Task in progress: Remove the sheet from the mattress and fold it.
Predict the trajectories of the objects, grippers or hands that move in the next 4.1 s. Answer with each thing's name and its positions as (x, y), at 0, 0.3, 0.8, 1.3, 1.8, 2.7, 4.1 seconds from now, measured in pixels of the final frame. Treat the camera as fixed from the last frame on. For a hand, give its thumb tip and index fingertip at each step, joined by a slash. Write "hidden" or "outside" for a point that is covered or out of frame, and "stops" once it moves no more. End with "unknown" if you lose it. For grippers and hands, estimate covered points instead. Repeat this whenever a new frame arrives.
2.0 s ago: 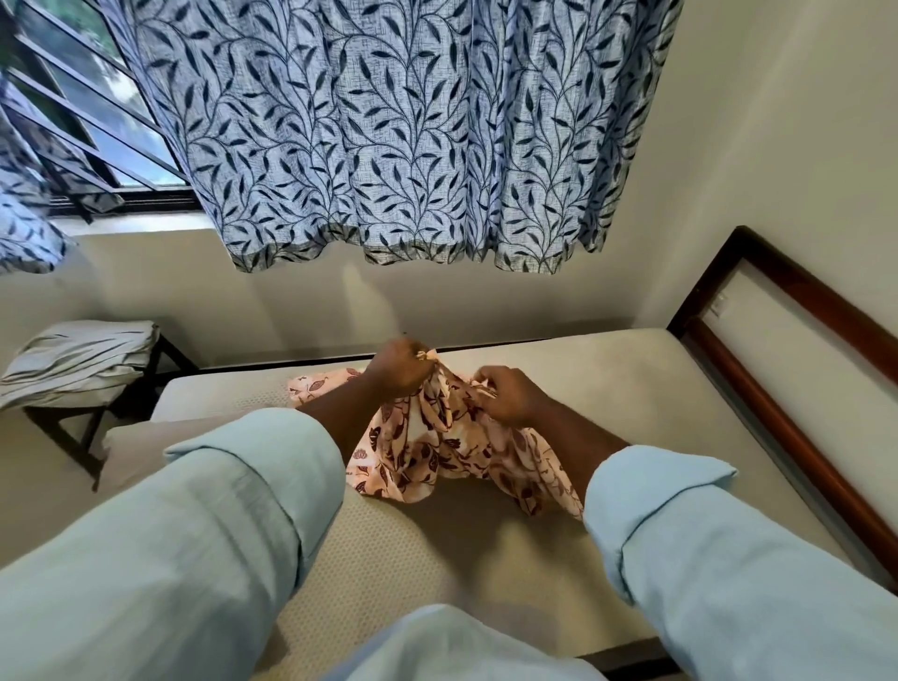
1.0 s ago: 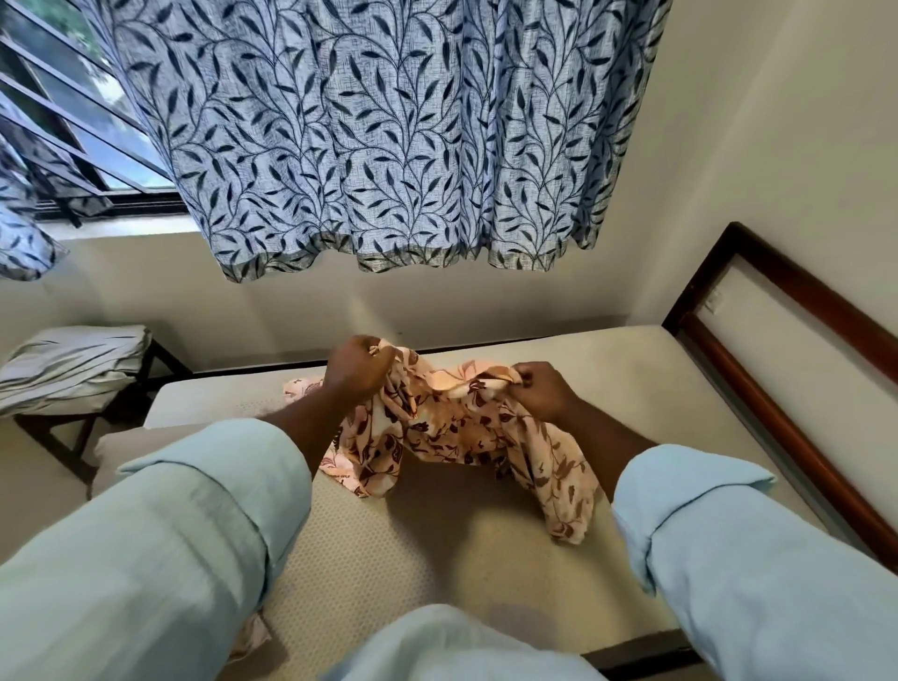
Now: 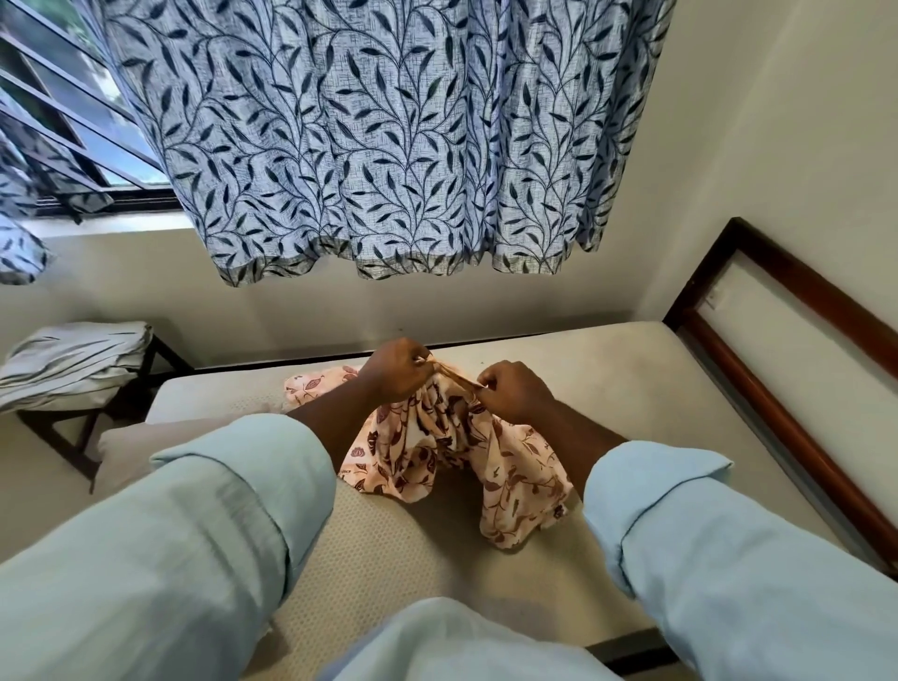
peach floral bed sheet: (449, 428) (447, 430) (446, 429) (456, 433) (462, 436) (464, 438) (451, 426)
left hand: (438, 360)/(433, 365) (430, 362)/(420, 359) (451, 355)/(447, 369) (448, 367)/(433, 363) (441, 365)/(421, 357) (482, 382)/(473, 382) (432, 339)/(432, 361)
right hand: (473, 389)/(478, 387) (483, 382)/(491, 390) (503, 398)/(518, 397) (551, 415)/(554, 411) (568, 422)/(575, 422) (491, 374)/(475, 381) (522, 374)/(512, 387)

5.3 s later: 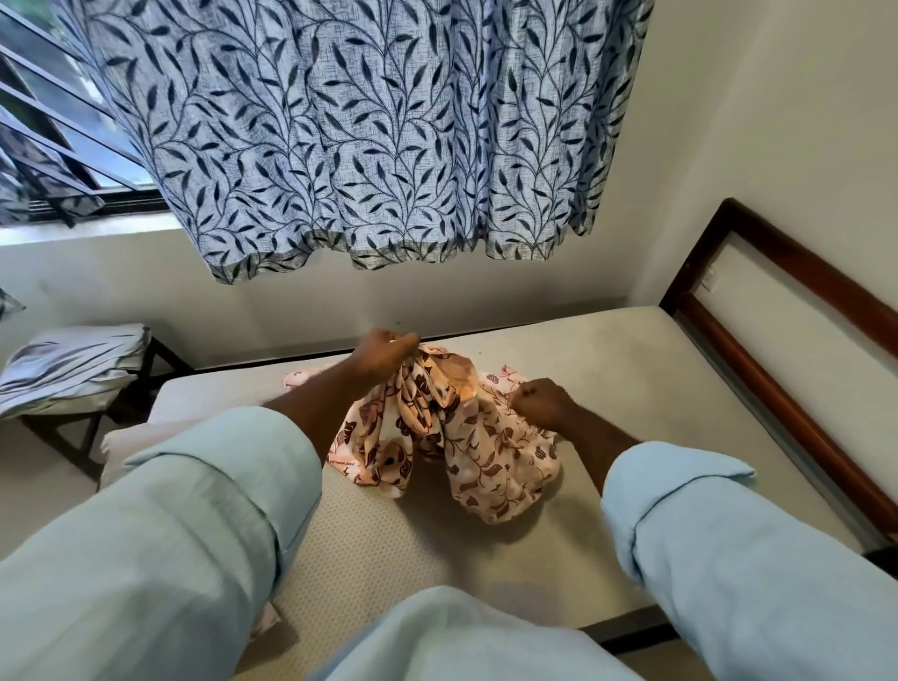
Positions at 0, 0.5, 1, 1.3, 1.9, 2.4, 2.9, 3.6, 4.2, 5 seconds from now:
peach floral bed sheet: (446, 418) (445, 418) (448, 395) (451, 393) (436, 396) (428, 408) (438, 396) (437, 395) (443, 392) (438, 415)
left hand: (416, 338)/(418, 359) (421, 342)/(420, 357) (439, 312)/(436, 327) (428, 297)/(428, 316) (374, 287)/(373, 302) (415, 284)/(422, 307) (395, 287)/(398, 309) (375, 298)/(365, 310) (380, 297)/(368, 307) (374, 322)/(361, 328)
right hand: (513, 402)/(517, 414) (490, 368)/(483, 365) (500, 297)/(490, 323) (485, 364)/(499, 356) (577, 387)/(583, 381) (441, 400)/(453, 386) (498, 349)/(485, 357) (493, 364)/(488, 365) (515, 338)/(512, 333) (529, 428)/(536, 420)

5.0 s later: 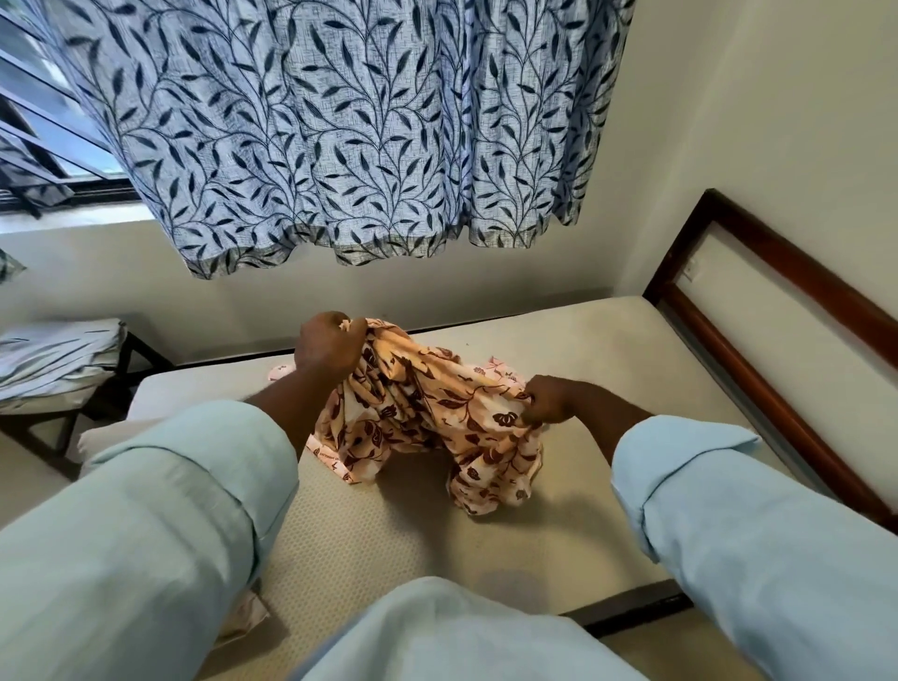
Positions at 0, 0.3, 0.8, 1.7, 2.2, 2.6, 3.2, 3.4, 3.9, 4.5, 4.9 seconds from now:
peach floral bed sheet: (427, 407) (434, 413) (440, 406) (434, 418) (432, 422) (434, 421) (433, 434) (438, 447) (438, 454) (443, 461) (442, 460)
left hand: (360, 314)/(347, 320) (369, 325)/(355, 330) (376, 335)/(364, 337) (414, 366)/(405, 375) (420, 376)/(413, 388) (411, 353)/(414, 370) (401, 350)/(417, 348) (412, 315)/(426, 347) (412, 358)/(415, 360) (429, 395)/(439, 387) (420, 390)/(419, 363)
right hand: (518, 419)/(524, 410) (537, 408)/(545, 408) (559, 356)/(566, 359) (515, 362)/(487, 334) (456, 353)/(455, 343) (465, 353)/(434, 322) (428, 347)/(419, 331) (421, 370)/(416, 365) (460, 361)/(455, 367) (456, 371)/(452, 371) (458, 364)/(458, 355)

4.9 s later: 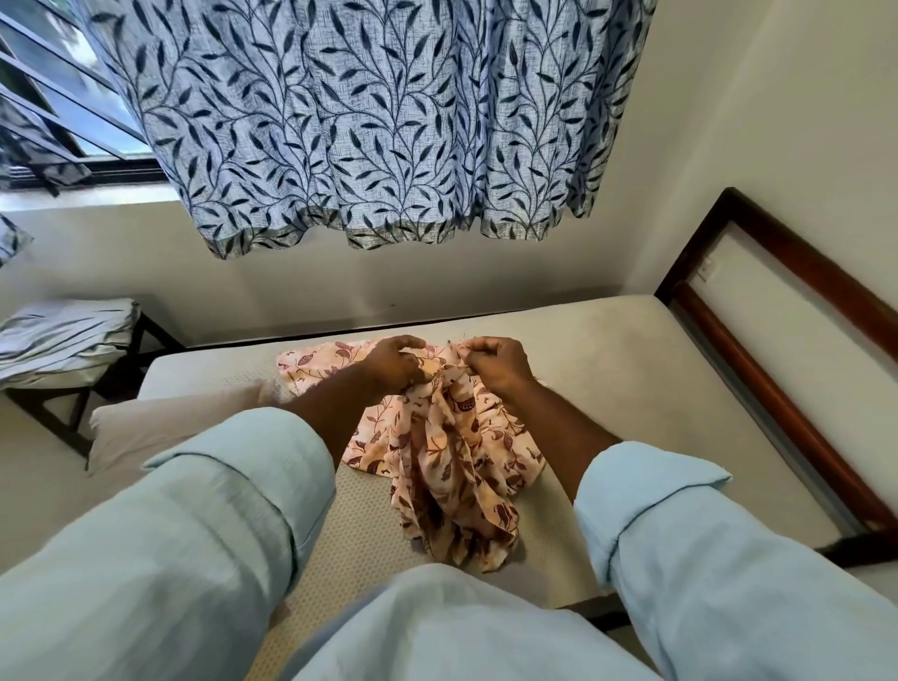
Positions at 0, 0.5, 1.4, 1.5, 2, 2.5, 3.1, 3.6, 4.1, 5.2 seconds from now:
left hand: (427, 379)/(427, 352) (430, 379)/(413, 364) (444, 365)/(427, 331) (439, 360)/(426, 334) (443, 366)/(441, 349) (442, 350)/(437, 343) (448, 353)/(434, 332) (464, 350)/(445, 326) (429, 357)/(434, 339) (452, 294)/(458, 300)
right hand: (466, 355)/(466, 345) (469, 350)/(467, 345) (455, 349)/(455, 343) (456, 350)/(456, 342) (458, 350)/(456, 343) (460, 354)/(456, 345) (460, 344)/(463, 344) (458, 342)/(454, 358) (455, 355)/(457, 349) (452, 364)/(454, 358)

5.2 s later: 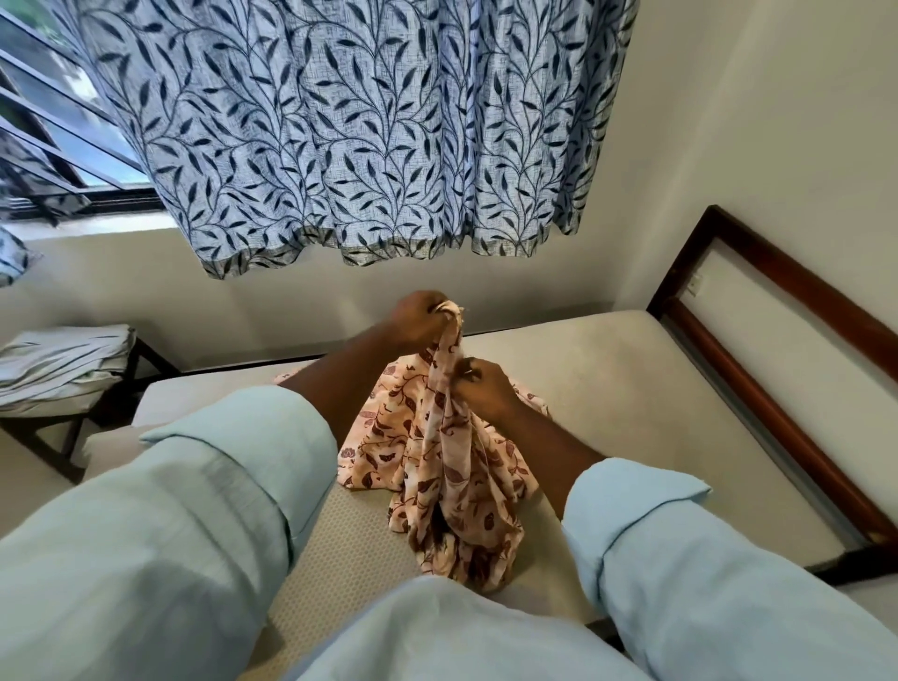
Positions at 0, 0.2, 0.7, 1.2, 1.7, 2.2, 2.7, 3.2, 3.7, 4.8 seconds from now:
peach floral bed sheet: (442, 452) (440, 449) (438, 435) (444, 423) (445, 419) (450, 415) (440, 392) (450, 394) (425, 416) (416, 395)
left hand: (444, 313)/(449, 318) (439, 307)/(445, 313) (418, 277)/(420, 279) (447, 331)/(427, 327) (453, 270)/(442, 270) (466, 211)/(458, 234) (391, 155)/(399, 172) (236, 213)/(241, 225) (344, 264)/(352, 288) (413, 282)/(406, 286)
right hand: (445, 381)/(447, 376) (449, 378)/(450, 375) (474, 372)/(471, 374) (482, 324)/(483, 337) (448, 364)/(468, 354) (424, 377)/(471, 337) (465, 396)/(492, 389) (560, 393)/(573, 391) (477, 350)/(479, 355) (433, 411)/(452, 393)

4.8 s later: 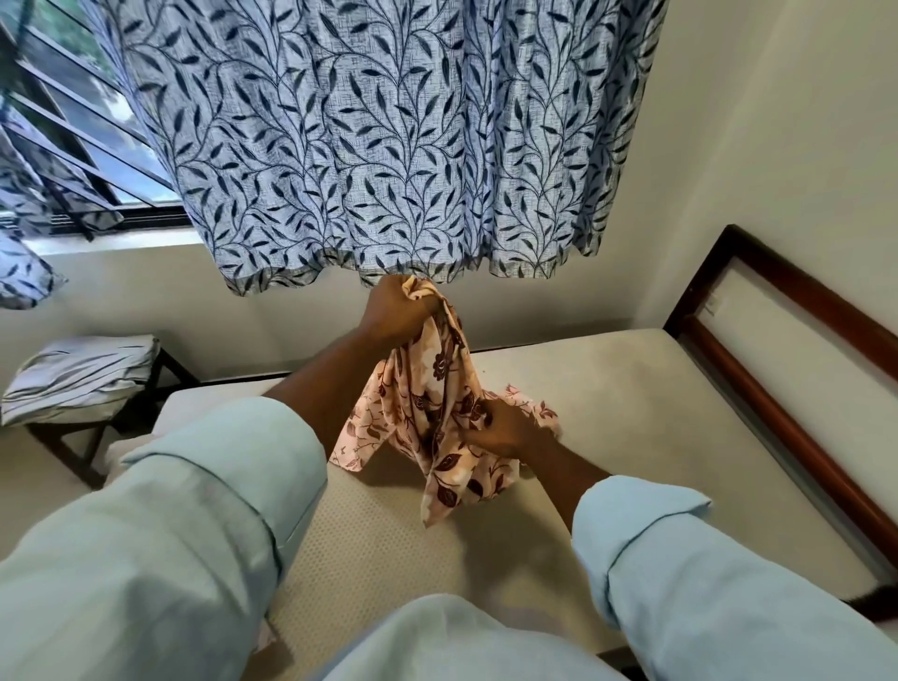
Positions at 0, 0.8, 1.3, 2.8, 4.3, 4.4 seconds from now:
peach floral bed sheet: (432, 414) (437, 403) (428, 415) (448, 438) (438, 392) (435, 393)
left hand: (432, 302)/(425, 306) (364, 321)/(363, 321) (332, 330)/(327, 330) (417, 346)/(431, 355) (420, 266)/(432, 275) (392, 259)/(401, 268)
right hand: (449, 431)/(467, 412) (568, 381)/(560, 383) (505, 415)/(521, 403) (456, 351)/(452, 348) (483, 426)/(487, 421) (498, 405)/(498, 408)

